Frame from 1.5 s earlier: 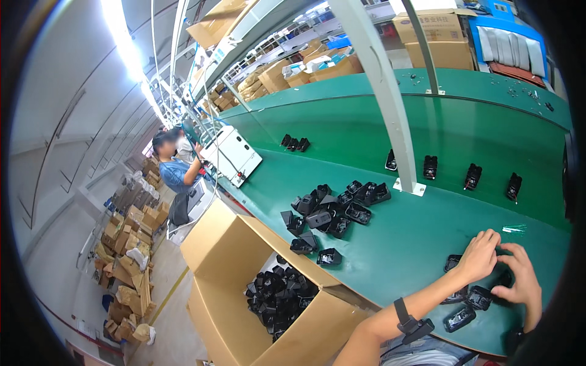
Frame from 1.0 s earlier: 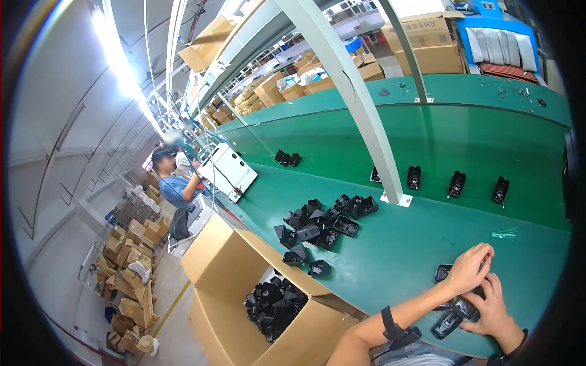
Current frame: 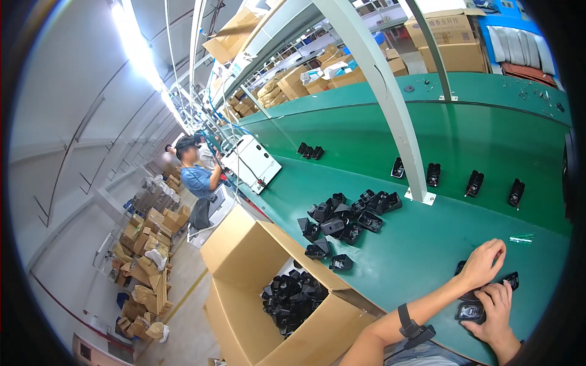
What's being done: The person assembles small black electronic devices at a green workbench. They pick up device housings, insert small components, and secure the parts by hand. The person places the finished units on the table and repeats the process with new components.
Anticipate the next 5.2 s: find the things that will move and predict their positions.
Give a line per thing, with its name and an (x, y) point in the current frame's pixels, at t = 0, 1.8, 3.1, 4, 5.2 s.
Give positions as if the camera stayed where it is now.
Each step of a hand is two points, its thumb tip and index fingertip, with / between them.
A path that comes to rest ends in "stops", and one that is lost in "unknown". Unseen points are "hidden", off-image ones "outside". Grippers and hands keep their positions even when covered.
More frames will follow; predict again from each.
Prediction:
black plastic housing: (471, 312) (500, 267) (508, 272) (505, 276) (505, 262)
black plastic housing: (509, 282) (526, 267) (523, 270) (520, 272) (536, 258)
left hand: (500, 253)/(499, 251) (500, 275)/(507, 250) (501, 295)/(517, 251) (497, 288)/(514, 261) (493, 279)/(506, 234)
right hand: (461, 324)/(480, 297) (509, 290)/(532, 250) (518, 276)/(522, 259) (503, 290)/(522, 262) (525, 267)/(537, 241)

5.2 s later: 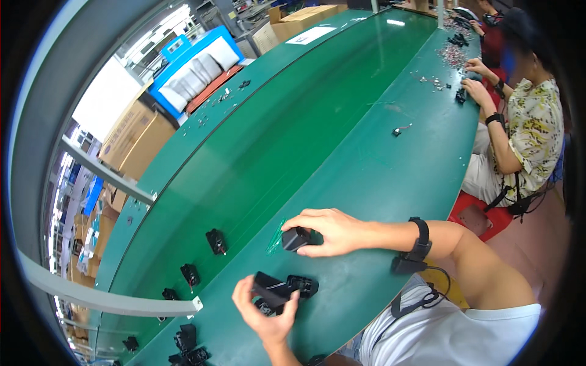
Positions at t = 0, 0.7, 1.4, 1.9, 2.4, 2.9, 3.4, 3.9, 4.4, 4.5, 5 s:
black plastic housing: (273, 289) (217, 339) (243, 329) (250, 331) (239, 332) (233, 332) (283, 324) hidden hidden hidden (267, 198)
small wired component: (397, 132) (392, 135) (274, 295) (269, 298) (268, 304) (278, 316) hidden hidden hidden hidden hidden
left hand: (291, 293)/(246, 278) (230, 305)/(265, 278) (258, 285)/(286, 274) (286, 284)/(285, 273) (258, 284)/(280, 277) (254, 286)/(275, 281) (254, 289)/(270, 288) (248, 294)/(261, 293) (248, 295)/(257, 288) (247, 295)/(255, 287) (273, 283)/(258, 274)
right hand: (303, 252)/(287, 227) (399, 136)/(395, 131) (301, 277)/(302, 274) (292, 277)/(296, 278) (300, 287)/(295, 283) (300, 306)/(297, 304) (297, 315)/(292, 312) (295, 329)/(289, 318) (294, 329)/(290, 320) (295, 329)/(290, 320) (261, 205)/(256, 200)

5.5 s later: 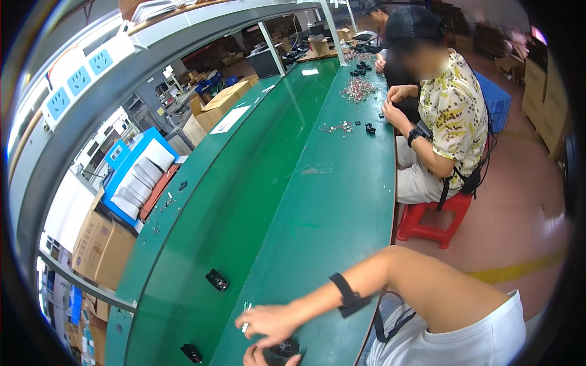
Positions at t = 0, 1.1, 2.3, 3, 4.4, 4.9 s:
black plastic housing: hidden (273, 333) (273, 332) (274, 337) (275, 319) (275, 319)
black plastic housing: (285, 348) hidden hidden hidden (260, 345) (270, 345)
small wired component: hidden hidden hidden hidden (314, 220) (302, 229)
left hand: (295, 355)/(259, 344) (288, 349)/(264, 341) (279, 347)/(262, 340) (279, 350)/(263, 342) (274, 349)/(249, 343) (276, 354)/(255, 337)
right hand: (266, 345)/(255, 337) (280, 344)/(268, 338) (278, 341)/(269, 337) (282, 343)/(274, 338) (322, 219)/(313, 217) (303, 231)/(301, 229)

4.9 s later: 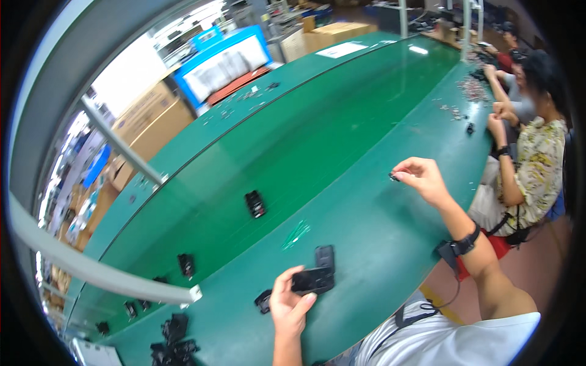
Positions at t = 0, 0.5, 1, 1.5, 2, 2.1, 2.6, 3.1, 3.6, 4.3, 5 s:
black plastic housing: (313, 281) (296, 293) (297, 281) (275, 286) (275, 288) (277, 288) (283, 293) (291, 288) (299, 288) (299, 287) (303, 291)
small wired component: (394, 177) (310, 303) (307, 294) hidden hidden hidden hidden hidden hidden hidden (311, 299)
left hand: (313, 294)/(294, 266) (280, 302)/(290, 266) (284, 285)/(289, 261) (267, 289)/(276, 267) (268, 295)/(273, 270) (268, 294)/(274, 269) (271, 297)/(276, 272) (281, 292)/(284, 268) (289, 290)/(289, 269) (289, 289)/(287, 268) (288, 300)/(292, 266)
right hand: (395, 179)/(392, 176) (317, 305)/(310, 303) (314, 294)/(308, 289) (307, 310)/(300, 298) (304, 312)/(302, 298) (304, 310)/(301, 297) (313, 309)/(298, 303) (315, 295)/(313, 293) (315, 298)/(311, 296) (317, 294)/(321, 289) (316, 301)/(313, 295)

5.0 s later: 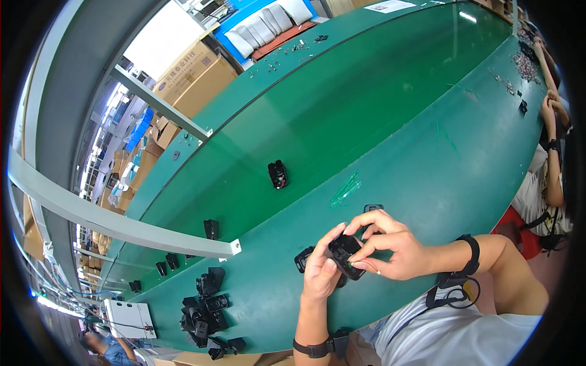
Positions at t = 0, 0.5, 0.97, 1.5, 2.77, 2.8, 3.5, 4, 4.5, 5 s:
black plastic housing: (374, 211) (374, 211) (374, 211) (374, 211) (363, 238) (363, 239) (364, 236) (361, 225) (369, 219) (371, 216)
black plastic housing: (347, 254) (339, 244) (342, 247) (312, 235) (262, 190) stops
black plastic housing: (305, 260) (305, 260) (305, 260) (305, 260) (342, 250) (343, 249) (352, 245) (355, 238) stops
left hand: (331, 262)/(340, 224) (327, 244)/(333, 218) (331, 240)/(330, 219) (316, 235)/(314, 219) (350, 246)/(334, 233) (354, 247)/(339, 233) (373, 246)/(351, 229) (367, 232)/(352, 218) (358, 228)/(353, 218) (367, 230)/(358, 220)
right hand: (359, 267)/(357, 260) (362, 268)/(348, 254) (365, 249)/(359, 251) (345, 242)/(334, 231) (362, 246)/(348, 232) (362, 249)/(348, 235) (357, 242)/(349, 225) (355, 232)/(348, 215) (363, 226)/(355, 213) (364, 218)/(361, 209)

